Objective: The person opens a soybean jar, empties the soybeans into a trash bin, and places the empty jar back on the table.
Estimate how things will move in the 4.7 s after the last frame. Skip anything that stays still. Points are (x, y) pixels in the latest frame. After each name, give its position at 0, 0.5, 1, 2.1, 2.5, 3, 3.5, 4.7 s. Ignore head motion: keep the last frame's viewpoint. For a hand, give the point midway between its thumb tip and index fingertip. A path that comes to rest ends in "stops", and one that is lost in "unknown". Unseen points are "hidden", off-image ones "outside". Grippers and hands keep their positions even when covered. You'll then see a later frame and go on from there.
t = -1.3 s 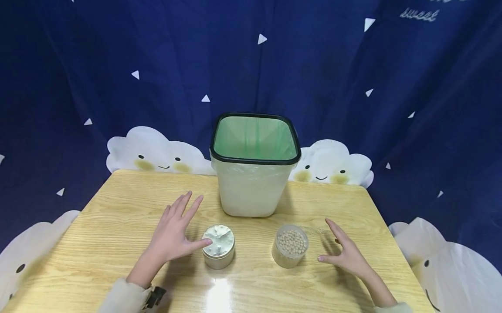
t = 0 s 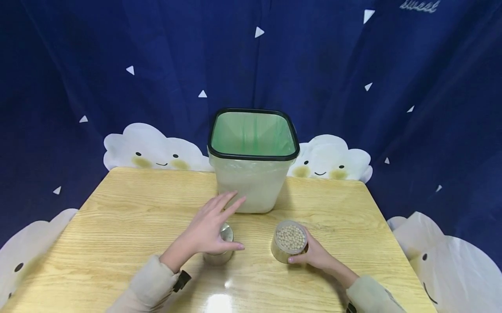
left hand: (246, 222) (259, 220) (274, 223) (295, 240) (294, 240) (292, 230) (288, 238) (290, 234)

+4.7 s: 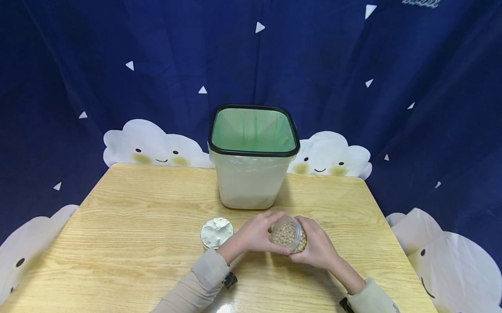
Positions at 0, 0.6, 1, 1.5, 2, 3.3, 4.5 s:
clear plastic soybean jar: (293, 237) (294, 237) (294, 236) (295, 237) (299, 236) (318, 231) (319, 229)
clear round plastic lid: (285, 233) (285, 234) (285, 232) (286, 234) (284, 230) (274, 246) (272, 247)
left hand: (290, 231) (291, 236) (293, 230) (291, 236) (290, 228) (278, 246) (279, 216)
right hand: (293, 236) (292, 236) (292, 235) (292, 236) (298, 235) (320, 231) (321, 230)

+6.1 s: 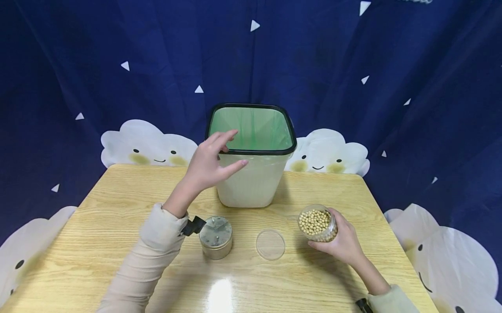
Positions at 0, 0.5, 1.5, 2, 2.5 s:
clear plastic soybean jar: (318, 224) (318, 224) (320, 224) (323, 206) (324, 185)
left hand: (245, 147) (225, 129) (219, 128) stops
right hand: (319, 225) (321, 225) (322, 225) (325, 207) (326, 185)

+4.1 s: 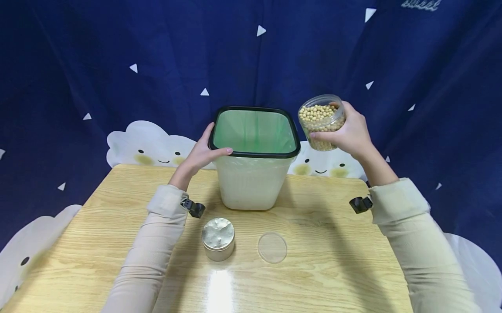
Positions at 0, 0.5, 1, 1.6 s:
clear plastic soybean jar: (322, 123) (309, 116) (302, 112) (296, 106)
right hand: (322, 119) (311, 115) (301, 114) (296, 109)

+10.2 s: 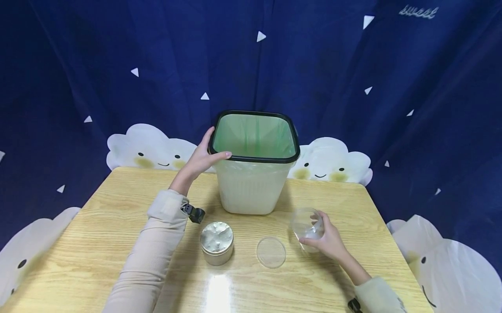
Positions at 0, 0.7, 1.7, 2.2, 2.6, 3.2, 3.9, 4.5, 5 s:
clear plastic soybean jar: (307, 226) (306, 236) (311, 240) stops
right hand: (309, 225) (309, 231) (323, 230) (317, 226) (302, 227) (274, 226) (248, 231) (233, 236) (223, 240)

